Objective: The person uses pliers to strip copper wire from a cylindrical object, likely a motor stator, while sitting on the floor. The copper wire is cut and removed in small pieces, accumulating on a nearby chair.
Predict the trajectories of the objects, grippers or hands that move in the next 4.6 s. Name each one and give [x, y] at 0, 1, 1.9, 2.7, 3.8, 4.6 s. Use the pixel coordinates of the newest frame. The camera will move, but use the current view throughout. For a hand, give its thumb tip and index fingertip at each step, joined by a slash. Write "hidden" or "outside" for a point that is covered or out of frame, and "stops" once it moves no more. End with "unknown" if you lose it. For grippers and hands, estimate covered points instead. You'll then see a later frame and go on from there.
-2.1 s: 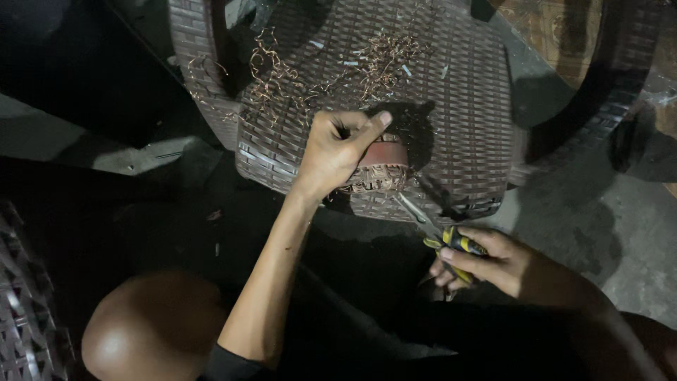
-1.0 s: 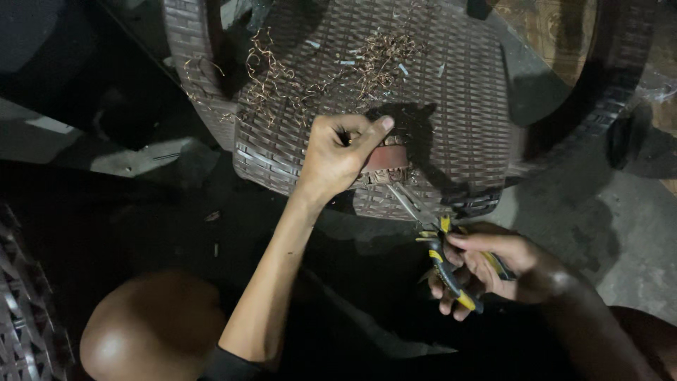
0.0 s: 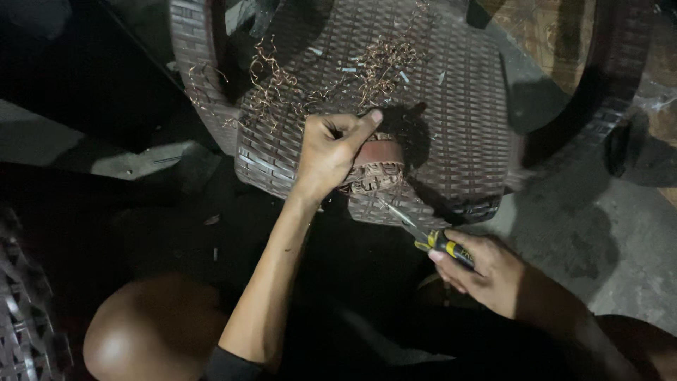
reddish-brown motor stator with copper windings: [376, 161] [409, 171] [401, 143] [410, 167] [404, 154] [412, 144]
yellow and black needle-nose pliers: [432, 239] [487, 168] [479, 165] [471, 163] [510, 177] [402, 171]
left hand: [375, 116]/[357, 156] [384, 128]/[404, 146] [400, 128]/[385, 158] [372, 141]/[401, 135] [390, 128]/[379, 144] [393, 123]/[389, 112]
right hand: [433, 257]/[427, 257] [497, 174]/[480, 195] [471, 187]/[459, 183] [441, 194]/[448, 167] [502, 199]/[491, 184] [405, 204]/[412, 198]

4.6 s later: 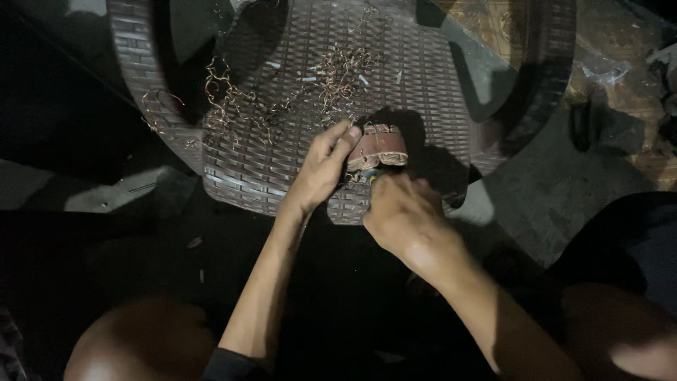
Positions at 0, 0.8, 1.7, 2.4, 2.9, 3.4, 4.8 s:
yellow and black needle-nose pliers: [370, 177] [372, 177] [375, 172] [387, 178] [386, 178] [386, 178] [392, 200]
left hand: [355, 132]/[352, 122] [357, 136]/[354, 148] [345, 123]/[348, 129] [342, 123]/[348, 133] [345, 122]/[347, 142] [348, 120]/[352, 138] [354, 123]/[347, 151]
right hand: [376, 208]/[383, 202] [388, 178]/[388, 182] [381, 197]/[385, 173] [399, 213]/[408, 175] [399, 223]/[404, 173] [400, 211]/[400, 170] [396, 232]/[405, 201]

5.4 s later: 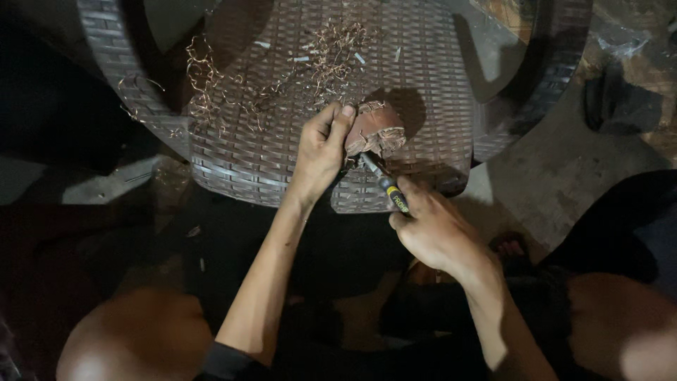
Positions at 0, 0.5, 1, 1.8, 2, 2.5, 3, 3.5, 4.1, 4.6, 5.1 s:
reddish-brown motor stator with copper windings: [373, 132] [376, 133] [365, 129] [365, 137] [364, 135] [360, 136] [358, 137] [358, 136] [361, 139] [357, 135] [365, 136]
yellow and black needle-nose pliers: [388, 185] [378, 185] [375, 179] [378, 194] [378, 190] [372, 190] [363, 199] [377, 199] [370, 193] [374, 195] [391, 199]
left hand: [349, 109]/[342, 137] [354, 112]/[343, 139] [341, 98]/[342, 128] [341, 107]/[337, 138] [341, 107]/[339, 136] [340, 108]/[342, 133] [336, 106]/[342, 126] [336, 109]/[335, 138] [341, 110]/[330, 141] [335, 110]/[332, 137] [346, 111]/[339, 141]
right hand: [396, 214]/[408, 176] [376, 219]/[391, 178] [390, 215]/[380, 199] [383, 232]/[393, 186] [384, 226]/[391, 177] [395, 226]/[381, 211] [388, 226]/[376, 225] [381, 231]/[384, 197] [377, 229]/[370, 208] [406, 234]/[394, 224] [401, 240]/[407, 197]

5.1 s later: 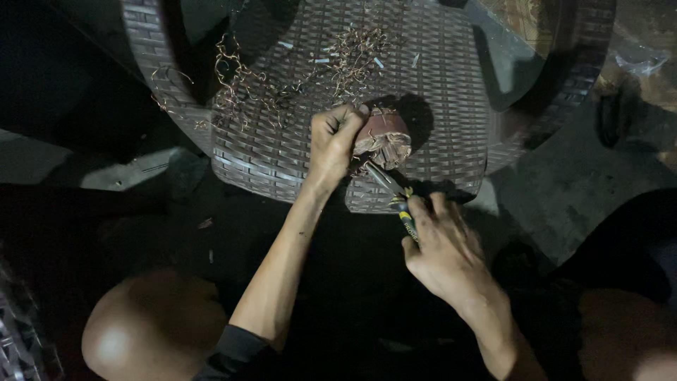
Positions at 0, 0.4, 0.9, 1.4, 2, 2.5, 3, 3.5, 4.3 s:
yellow and black needle-nose pliers: [402, 201] [404, 202] [401, 196] [402, 200] [404, 197] [408, 193] [405, 193] [400, 173] [401, 176]
left hand: [362, 111]/[353, 141] [363, 106]/[358, 138] [356, 103]/[368, 122] [359, 103]/[355, 136] [363, 104]/[358, 138] [362, 110]/[371, 133] [372, 114]/[372, 139] [370, 114]/[377, 130] [350, 101]/[348, 140]
right hand: [411, 242]/[418, 200] [413, 245]/[417, 199] [414, 235]/[407, 216] [406, 241]/[394, 207] [412, 231]/[398, 195] [404, 225]/[410, 188] [403, 235]/[421, 190] [406, 207]/[396, 185] [413, 200]/[400, 191]

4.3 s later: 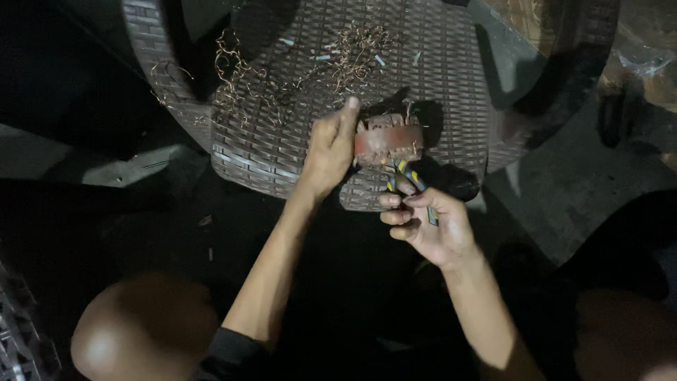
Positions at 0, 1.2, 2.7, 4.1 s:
yellow and black needle-nose pliers: [402, 176] [382, 175] [405, 183] [387, 188]
left hand: [353, 100]/[350, 138] [350, 95]/[353, 135] [352, 92]/[346, 138] [333, 94]/[349, 124]
right hand: [414, 200]/[401, 190] [381, 195]/[393, 162] [414, 203]/[395, 198] [418, 214]/[405, 218]

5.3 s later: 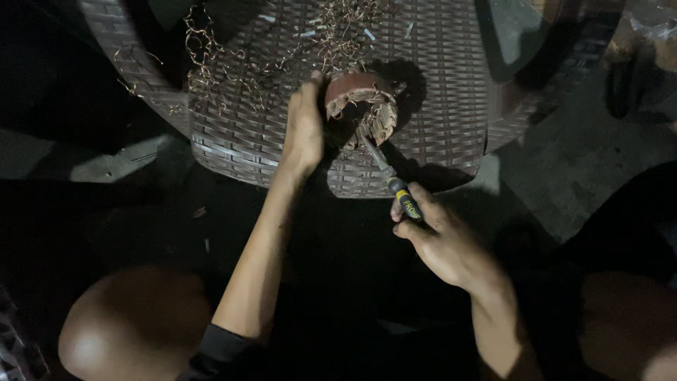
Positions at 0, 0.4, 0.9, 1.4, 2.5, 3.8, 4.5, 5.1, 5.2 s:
reddish-brown motor stator with copper windings: [360, 108] [360, 112] [347, 124] [353, 125] [350, 134] [399, 120] [404, 122] [394, 121] [395, 122]
yellow and black needle-nose pliers: [396, 185] [421, 197] [412, 89] [424, 77] [408, 78] [451, 198] [413, 176] [394, 169] [390, 168]
left hand: [311, 75]/[340, 91] [311, 76]/[334, 95] [298, 78]/[310, 67] [303, 75]/[314, 70] [298, 86]/[329, 90] [328, 59]/[341, 117] [350, 69]/[352, 120] [358, 71]/[356, 107] [355, 76]/[351, 117]
right hand: [395, 226]/[396, 218] [432, 238]/[421, 209] [390, 109]/[388, 100] [402, 118]/[408, 87] [403, 113]/[417, 66] [470, 253]/[468, 209] [414, 214]/[427, 186] [388, 200]/[397, 184] [387, 202]/[392, 185]

